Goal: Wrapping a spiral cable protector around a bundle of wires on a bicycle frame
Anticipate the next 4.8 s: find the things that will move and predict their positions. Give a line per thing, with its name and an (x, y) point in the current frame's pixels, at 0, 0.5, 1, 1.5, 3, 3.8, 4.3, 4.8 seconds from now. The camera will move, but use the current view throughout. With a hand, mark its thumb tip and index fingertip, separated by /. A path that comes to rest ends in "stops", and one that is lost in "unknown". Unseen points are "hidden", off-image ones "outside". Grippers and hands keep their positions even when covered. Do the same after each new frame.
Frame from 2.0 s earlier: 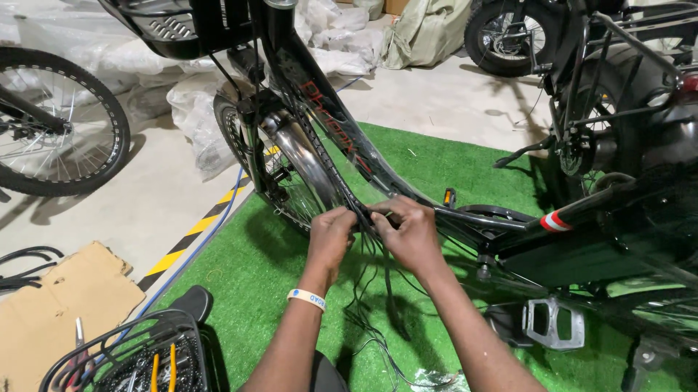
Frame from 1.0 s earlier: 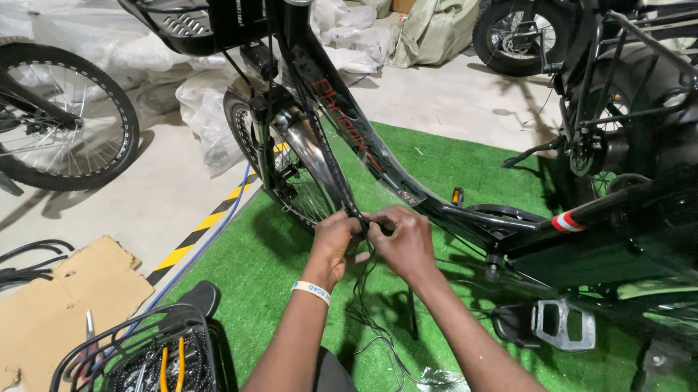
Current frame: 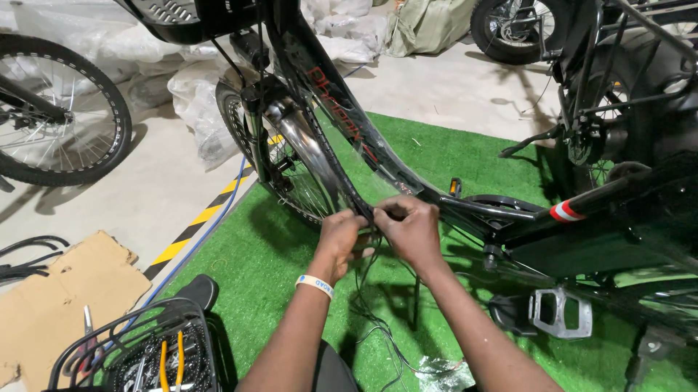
black spiral cable wrap: (365, 210) (374, 209) (373, 211) (370, 217) (372, 224) (371, 220) (380, 216) (376, 217)
bundle of black wires: (364, 267) (378, 253) (375, 254) (371, 264) (371, 268) (373, 266) (387, 260) (377, 258)
right hand: (377, 216)/(378, 211) (387, 217)/(390, 214) (384, 226)/(382, 217) (386, 224)/(378, 219) (385, 230)/(382, 224) (384, 225)/(381, 215) (384, 227)/(390, 218) (392, 228)/(385, 224)

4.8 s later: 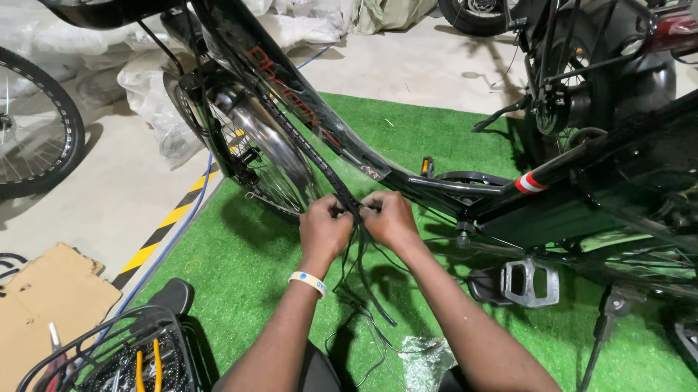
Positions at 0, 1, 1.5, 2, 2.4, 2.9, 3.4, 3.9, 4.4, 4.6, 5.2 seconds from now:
black spiral cable wrap: (350, 203) (338, 210) (351, 207) (356, 209) (362, 205) (366, 197) (358, 212) (353, 205) stops
bundle of black wires: (353, 245) (346, 257) (360, 252) (368, 252) (374, 247) (384, 234) (373, 253) (366, 251) stops
left hand: (345, 215)/(349, 212) (348, 217)/(347, 215) (351, 215)/(349, 219) (357, 226)/(360, 226) (365, 216)/(372, 215) (369, 213)/(380, 207) (379, 221)/(380, 212) (360, 217)/(366, 215) (348, 224)/(357, 221) (347, 222)/(352, 219) (348, 222)/(351, 214)
right hand: (367, 213)/(360, 209) (360, 222)/(354, 218) (368, 222)/(364, 214) (375, 223)/(369, 218) (386, 209)/(376, 208) (388, 202)/(382, 200) (379, 208)/(371, 213) (371, 206)/(364, 206) (370, 222)/(369, 215) (365, 218)/(361, 210) (372, 219)/(367, 217)

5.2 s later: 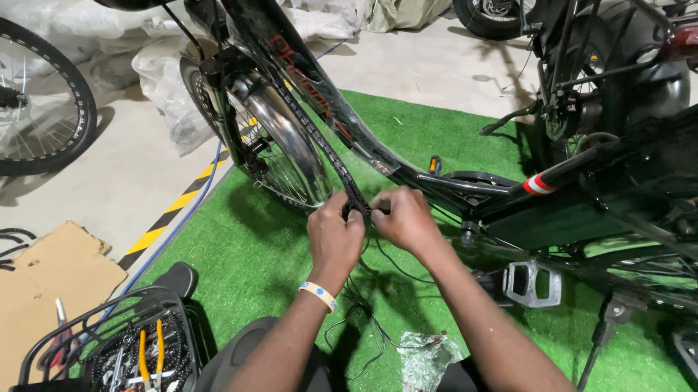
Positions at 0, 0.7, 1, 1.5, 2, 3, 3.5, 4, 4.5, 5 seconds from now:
black spiral cable wrap: (357, 199) (363, 216) (364, 222) (362, 227) (364, 229) (369, 229) (376, 228) (374, 233) stops
bundle of black wires: (369, 240) (382, 253) (384, 261) (382, 259) (382, 261) (390, 262) (392, 262) (389, 262) stops
left hand: (353, 215)/(355, 208) (364, 231)/(368, 216) (370, 233)/(373, 229) (369, 242)/(373, 228) (370, 241)/(372, 234) (372, 251)/(376, 242) (378, 250)/(381, 238) (379, 256)/(385, 249) (378, 264)/(377, 248) (372, 254)/(373, 244)
right hand: (376, 214)/(371, 212) (380, 230)/(385, 230) (381, 231)/(383, 230) (381, 237)/(384, 238) (379, 239)/(381, 239) (377, 233)/(383, 225) (384, 235)/(386, 229) (391, 250)/(394, 248) (401, 251)/(393, 252) (393, 252)/(390, 253)

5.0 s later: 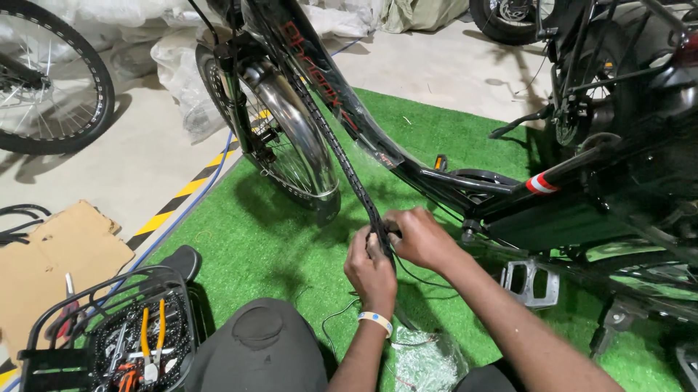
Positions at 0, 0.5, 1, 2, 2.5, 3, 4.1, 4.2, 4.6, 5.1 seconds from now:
black spiral cable wrap: (374, 218) (372, 219) (366, 219) (365, 223) (366, 216) (360, 219) (363, 210) (363, 206) (363, 214) (364, 217)
bundle of black wires: (388, 252) (383, 251) (381, 247) (381, 249) (384, 247) (378, 247) (382, 240) (381, 236) (380, 244) (379, 253)
left hand: (372, 238)/(374, 228) (372, 233)/(364, 217) (361, 228)/(365, 220) (355, 228)/(366, 225) (361, 223)/(365, 214) (355, 220)/(362, 219) (357, 220)/(363, 213) (364, 218)/(365, 211) (362, 224)/(359, 210) (376, 236)/(372, 224)
right hand: (393, 237)/(390, 239) (392, 239)/(392, 238) (389, 237)/(386, 237) (391, 239)/(384, 237) (392, 240)/(386, 237) (395, 241)/(381, 229) (394, 236)/(383, 216) (394, 240)/(381, 213) (394, 243)/(385, 227) (393, 248)/(386, 234)

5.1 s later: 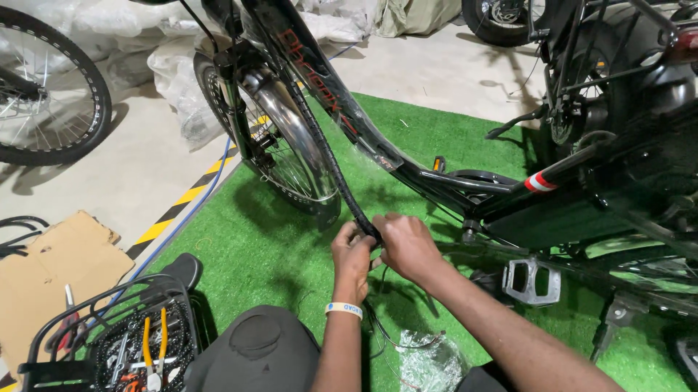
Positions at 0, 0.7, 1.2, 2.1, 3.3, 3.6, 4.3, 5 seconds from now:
black spiral cable wrap: (362, 220) (368, 222) (371, 225) (371, 225) (368, 226) (375, 223) (372, 226) (375, 230)
bundle of black wires: (377, 255) (380, 244) (393, 255) (392, 251) (381, 246) (388, 252) stops
left hand: (374, 238)/(370, 226) (371, 243)/(373, 245) (373, 243)/(378, 242) (374, 243)/(378, 240) (374, 246)/(376, 245) (376, 247)/(378, 243) (377, 245)/(379, 238) (381, 251)/(385, 243)
right hand: (391, 249)/(384, 236) (384, 236)/(382, 229) (396, 237)/(394, 237) (390, 238)/(384, 232) (391, 244)/(375, 226) (390, 244)/(384, 236) (397, 241)/(385, 235) (399, 250)/(393, 235)

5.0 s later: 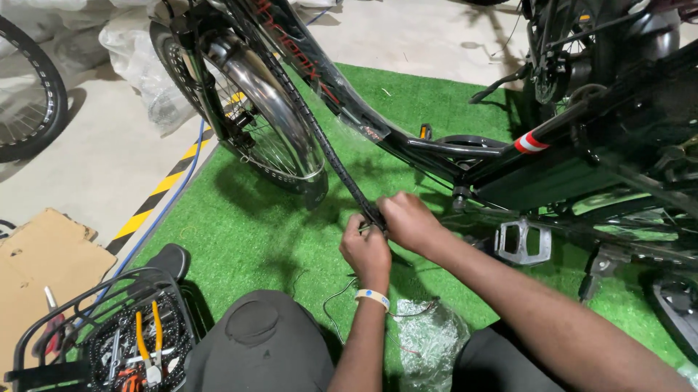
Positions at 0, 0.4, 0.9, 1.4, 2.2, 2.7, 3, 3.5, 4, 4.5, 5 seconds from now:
black spiral cable wrap: (368, 208) (373, 206) (379, 209) (382, 208) (377, 205) (384, 205) (387, 208) stops
bundle of black wires: (382, 231) (390, 231) (396, 235) (395, 234) (388, 232) (401, 231) (405, 234) (404, 231) (403, 237) stops
left hand: (374, 230)/(378, 221) (383, 230)/(383, 216) (384, 231)/(390, 225) (383, 232)/(391, 227) (392, 232)/(387, 223) (395, 228)/(395, 229) (394, 233)/(403, 228) (395, 234)/(396, 233) (401, 233)/(401, 224) (396, 236)/(397, 225) (390, 240)/(389, 230)
right hand: (393, 228)/(386, 213) (407, 228)/(390, 221) (402, 225)/(393, 221) (393, 230)/(384, 212) (394, 229)/(388, 209) (411, 227)/(406, 222) (412, 230)/(405, 218) (406, 231)/(408, 230) (417, 232)/(413, 229) (419, 234)/(413, 229) (404, 224)/(403, 221)

